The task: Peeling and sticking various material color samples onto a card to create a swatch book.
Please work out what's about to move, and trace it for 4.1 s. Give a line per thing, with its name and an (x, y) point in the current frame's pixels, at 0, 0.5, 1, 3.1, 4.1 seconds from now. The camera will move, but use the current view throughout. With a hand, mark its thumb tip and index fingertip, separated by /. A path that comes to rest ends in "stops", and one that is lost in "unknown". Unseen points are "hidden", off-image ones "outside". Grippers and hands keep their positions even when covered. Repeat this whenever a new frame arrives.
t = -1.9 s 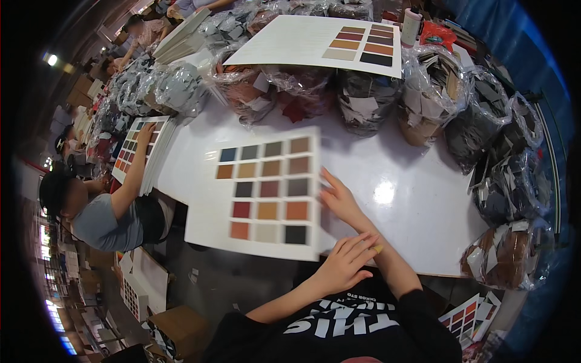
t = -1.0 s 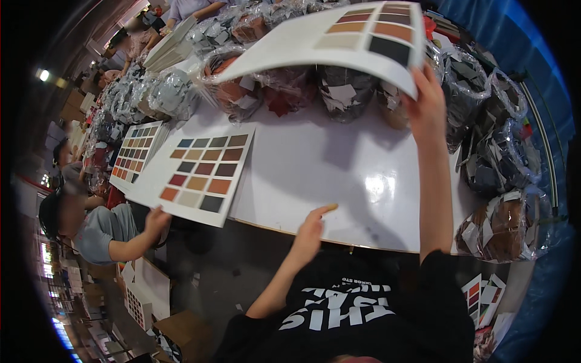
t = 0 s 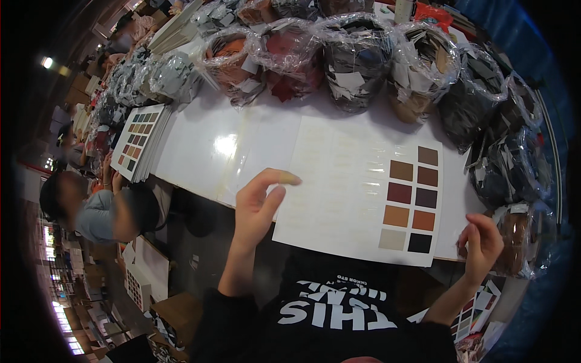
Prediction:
right hand: (469, 227)/(469, 215) (511, 350)/(513, 322) unknown

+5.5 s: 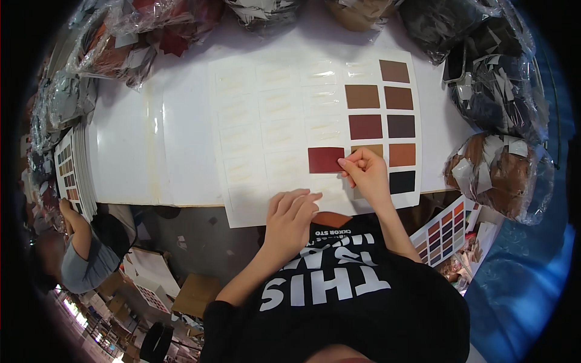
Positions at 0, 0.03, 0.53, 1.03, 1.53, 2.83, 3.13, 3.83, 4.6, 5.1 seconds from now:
orange swatch: (330, 219) (330, 217) (327, 194) stops
left hand: (311, 213)/(314, 210) (310, 211)/(312, 208) (308, 189)/(308, 190) (303, 191)/(310, 180) (294, 207)/(304, 191) (280, 152)/(288, 126) unknown
right hand: (341, 160)/(346, 165) (341, 160)/(345, 165) (341, 162)/(345, 166) (348, 164)/(357, 168) (343, 188)/(348, 192) (350, 174)/(369, 180) (359, 134)/(369, 135) (431, 33)/(433, 29) outside outside

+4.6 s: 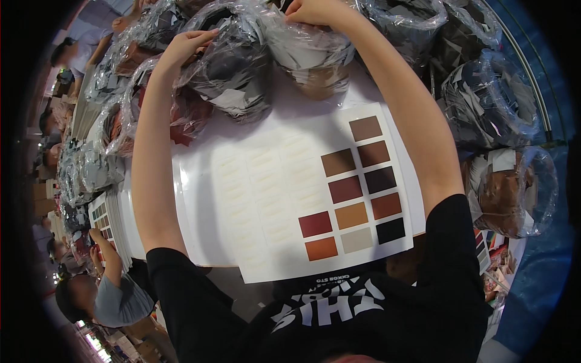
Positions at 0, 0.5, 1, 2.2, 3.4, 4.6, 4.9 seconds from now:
tan swatch: hidden hidden (335, 129) (301, 173) stops
left hand: (215, 29)/(215, 37) (212, 31)/(218, 34) (165, 38)/(168, 27) (291, 204)/(292, 190) (285, 223)/(283, 208) (298, 230)/(296, 212) (301, 230)/(299, 211)
right hand: (285, 22)/(290, 25) outside (351, 121)/(340, 100) (318, 173)/(326, 179) (330, 203)/(335, 205) (327, 198)/(331, 201) (326, 198)/(329, 202)

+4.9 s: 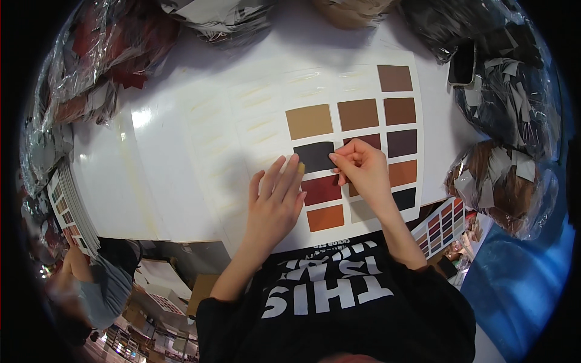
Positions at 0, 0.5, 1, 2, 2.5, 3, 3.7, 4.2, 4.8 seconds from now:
blue-gray swatch: hidden hidden hidden hidden (329, 194) (364, 188) (357, 126) (360, 135) (357, 114)
dark olive swatch: hidden hidden hidden hidden hidden (456, 109) (356, 78) (353, 82) (350, 82)
left hand: (299, 193)/(298, 169) (332, 188)/(330, 160) unknown
right hand: (333, 155)/(337, 160) (371, 169)/(380, 168) (525, 207)/(536, 207) unknown

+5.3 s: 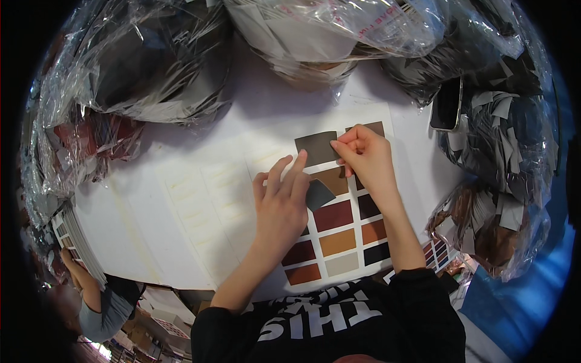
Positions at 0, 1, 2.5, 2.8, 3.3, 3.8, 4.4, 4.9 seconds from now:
blue-gray swatch: (319, 194) (270, 162) (266, 157) (265, 154) (263, 163) stops
navy blue swatch: hidden hidden hidden hidden hidden hidden (546, 189) (229, 259)
left hand: (298, 187)/(303, 180) (244, 198)/(235, 178) (264, 190)/(259, 167) (282, 188)/(277, 159) (453, 184)/(482, 165) (536, 156)/(535, 152) (528, 203)/(547, 178) (219, 264)/(220, 259)
right hand: (335, 144)/(341, 147) (295, 159)/(300, 162) (284, 158)/(292, 164) (301, 173)/(315, 173) (379, 252)/(390, 252) (481, 282)/(488, 286) (518, 206)/(522, 196) (540, 226)/(544, 220)

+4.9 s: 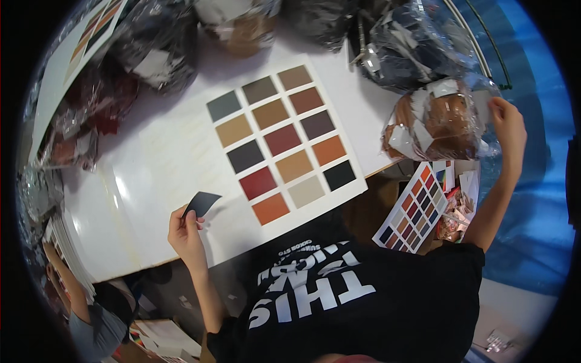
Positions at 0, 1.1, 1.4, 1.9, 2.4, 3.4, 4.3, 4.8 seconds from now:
navy blue swatch: (202, 204) (194, 193) (193, 178) (194, 172) (191, 160) (189, 121) stops
caramel brown swatch: (484, 107) (207, 145) stops
left hand: (192, 209)/(193, 205) (197, 205)/(194, 200) (200, 189)/(195, 185) (201, 180)/(197, 183) (196, 174)/(197, 174) (182, 156)/(180, 137) (209, 147)/(206, 126) (262, 193)/(262, 171)
right hand: (493, 102)/(496, 98) (217, 133)/(222, 134) (219, 139)/(225, 142) (217, 141)/(223, 142) (225, 177)/(219, 161) (208, 118)/(215, 122) (225, 117)/(232, 114) (345, 122)/(347, 99)

